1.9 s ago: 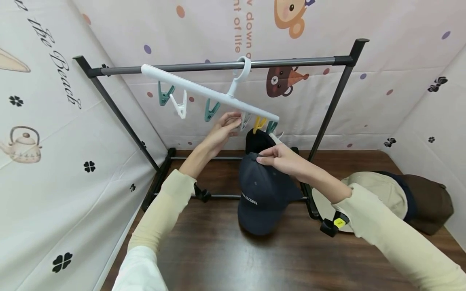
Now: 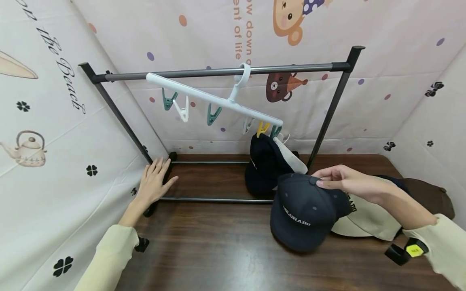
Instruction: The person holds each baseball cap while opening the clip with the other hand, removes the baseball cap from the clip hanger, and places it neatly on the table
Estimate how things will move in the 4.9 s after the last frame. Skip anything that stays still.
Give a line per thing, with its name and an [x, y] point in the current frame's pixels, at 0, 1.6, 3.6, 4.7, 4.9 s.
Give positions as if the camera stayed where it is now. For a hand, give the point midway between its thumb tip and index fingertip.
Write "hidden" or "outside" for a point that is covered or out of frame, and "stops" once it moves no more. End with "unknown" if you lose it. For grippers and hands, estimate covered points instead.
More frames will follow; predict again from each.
dark gray Colorado baseball cap: [306, 210] [333, 196] hidden [354, 194] [354, 194]
left hand: [173, 169] [173, 173] [173, 172] [255, 139] [259, 126]
right hand: [315, 186] [356, 170] unknown

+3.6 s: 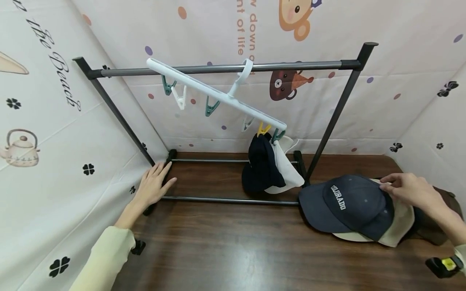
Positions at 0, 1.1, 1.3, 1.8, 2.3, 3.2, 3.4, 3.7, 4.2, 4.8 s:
navy baseball cap with R logo: [261, 166] [261, 166] [261, 167] [259, 168] [254, 170] [254, 175] [255, 183] [257, 188] [269, 191] [284, 197]
left hand: [173, 171] [257, 139] [261, 126] [264, 118] [265, 122] [264, 123] [263, 123] [263, 123] [247, 132] [204, 151]

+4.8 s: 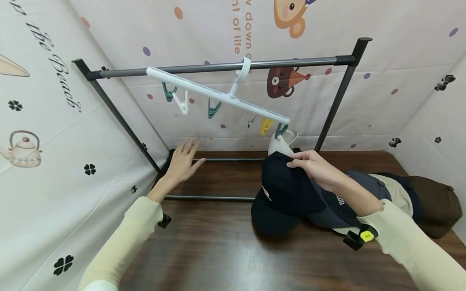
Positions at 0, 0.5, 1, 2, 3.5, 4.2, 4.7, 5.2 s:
navy baseball cap with R logo: [282, 194] [298, 200] [313, 198] [322, 189] [331, 201] [334, 201] [323, 212] [323, 212]
left hand: [203, 150] [187, 157] [183, 162] [179, 165] [176, 171] [174, 174] [187, 163] [224, 147]
right hand: [287, 162] [302, 164] [320, 162] [349, 165] [372, 185] [375, 186] [373, 174] [344, 163]

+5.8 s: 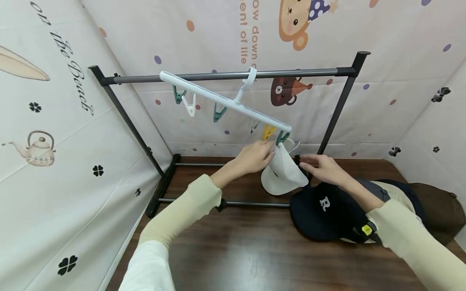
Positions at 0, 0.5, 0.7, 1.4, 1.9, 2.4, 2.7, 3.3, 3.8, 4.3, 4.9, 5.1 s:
white baseball cap: [282, 171] [281, 169] [281, 173] [279, 177] [276, 177] [271, 177] [271, 177] [269, 177] [271, 178] [271, 182] [271, 189] [274, 193]
left hand: [277, 150] [282, 128] [285, 132] [287, 135] [285, 133] [284, 132] [283, 131] [277, 124] [246, 132] [220, 142] [201, 156] [198, 159]
right hand: [304, 161] [283, 155] [279, 156] [279, 160] [276, 163] [277, 168] [275, 172] [275, 173] [275, 168] [277, 162] [276, 167] [278, 171]

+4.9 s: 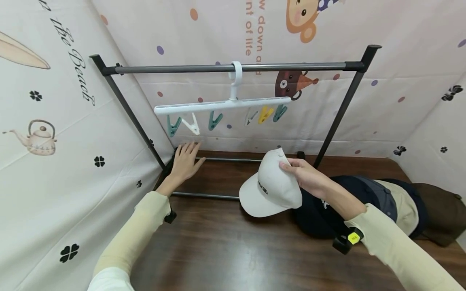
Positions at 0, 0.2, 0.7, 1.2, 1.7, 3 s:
white baseball cap: [273, 185] [276, 189] [284, 196] [283, 201] [286, 205] [317, 205]
right hand: [278, 163] [280, 167] [288, 174] [292, 181] [297, 184] [339, 183]

